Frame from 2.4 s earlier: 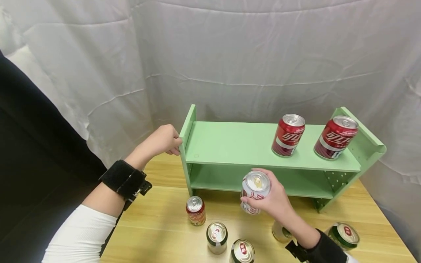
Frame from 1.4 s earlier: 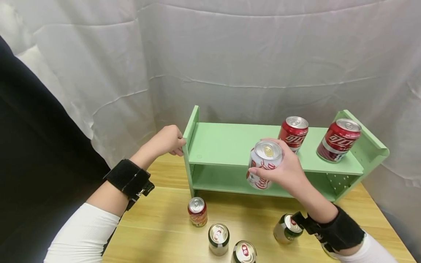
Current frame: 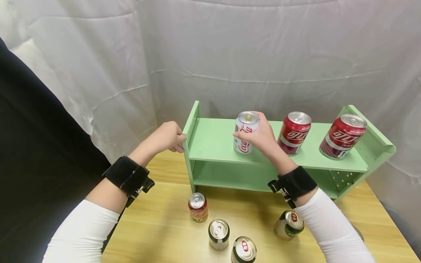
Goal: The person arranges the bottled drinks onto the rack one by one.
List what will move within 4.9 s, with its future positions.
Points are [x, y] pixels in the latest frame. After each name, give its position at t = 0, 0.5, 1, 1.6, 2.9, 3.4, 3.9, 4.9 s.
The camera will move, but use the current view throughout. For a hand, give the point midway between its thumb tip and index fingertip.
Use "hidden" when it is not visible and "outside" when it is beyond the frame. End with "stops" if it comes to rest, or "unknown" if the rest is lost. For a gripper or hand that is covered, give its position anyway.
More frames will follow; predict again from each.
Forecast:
right hand: [244, 124] [244, 122] [260, 129] [255, 162] [195, 192] [193, 199] [193, 205] [195, 206]

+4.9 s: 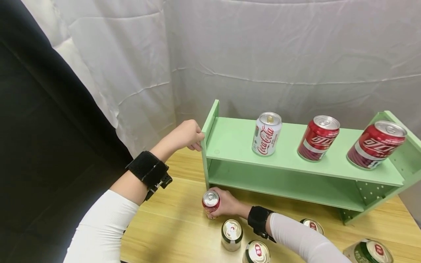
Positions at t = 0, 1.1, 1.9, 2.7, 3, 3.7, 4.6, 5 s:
red and yellow Coca-Cola can: [211, 203] [217, 182] [223, 151] [223, 135] [224, 131] stops
right hand: [209, 204] [213, 179] [219, 146] [221, 130] [223, 125] [225, 122] [240, 150] [246, 185]

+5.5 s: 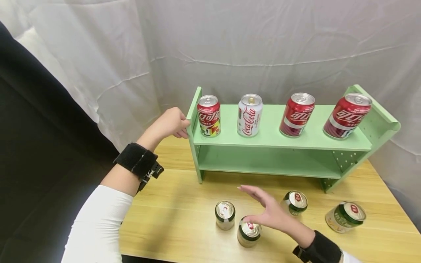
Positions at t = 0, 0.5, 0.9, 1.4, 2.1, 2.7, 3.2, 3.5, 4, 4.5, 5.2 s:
green and gold can: [249, 232] [249, 232] [250, 230] [250, 227] [275, 198] [315, 170] [321, 163] [321, 163] [323, 160] stops
right hand: [243, 202] [247, 225] [246, 229] [246, 224] [271, 194] [312, 167] [321, 156] [322, 152] [326, 147] [325, 147] [329, 163]

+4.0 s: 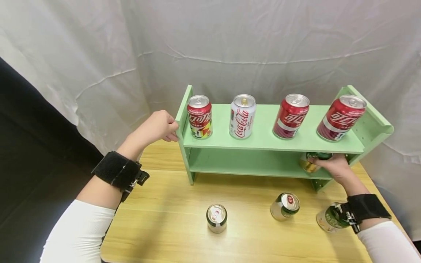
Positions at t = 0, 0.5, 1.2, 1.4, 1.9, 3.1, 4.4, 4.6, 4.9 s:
green and gold can: [285, 207] [285, 207] [285, 207] [285, 207] [285, 207] [283, 204] [286, 197] [291, 190] [293, 182]
right hand: [318, 148] [318, 149] [322, 165] [319, 170] [298, 185] [282, 201] [285, 191] [289, 185] [291, 176]

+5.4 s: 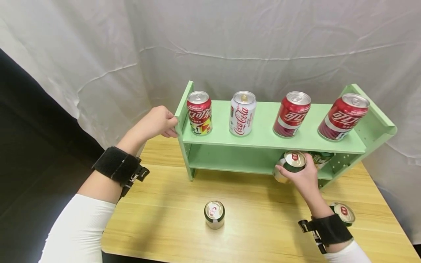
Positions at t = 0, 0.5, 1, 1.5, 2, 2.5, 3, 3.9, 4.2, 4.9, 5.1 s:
green and gold can: [289, 166] [285, 162] [280, 158] stops
green and gold can: [342, 214] [342, 214] [342, 214] [342, 214] [342, 214] [342, 214] [342, 214] [336, 222] [332, 221] [335, 209] [323, 205]
right hand: [288, 161] [286, 149] [282, 142] [284, 145] [294, 162] [321, 176] [355, 194] [336, 207] [334, 207] [330, 196] [320, 191]

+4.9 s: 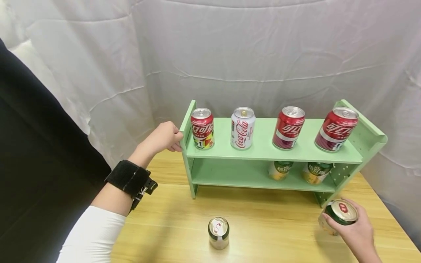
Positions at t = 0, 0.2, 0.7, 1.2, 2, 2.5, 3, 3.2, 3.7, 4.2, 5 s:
green and gold can: [338, 216] [326, 212] [277, 195] [248, 185] [237, 174] [237, 172] stops
right hand: [334, 207] [323, 201] [272, 186] [244, 177] [236, 165] [237, 156] [242, 172] [245, 178] [220, 199] [210, 221] [213, 227]

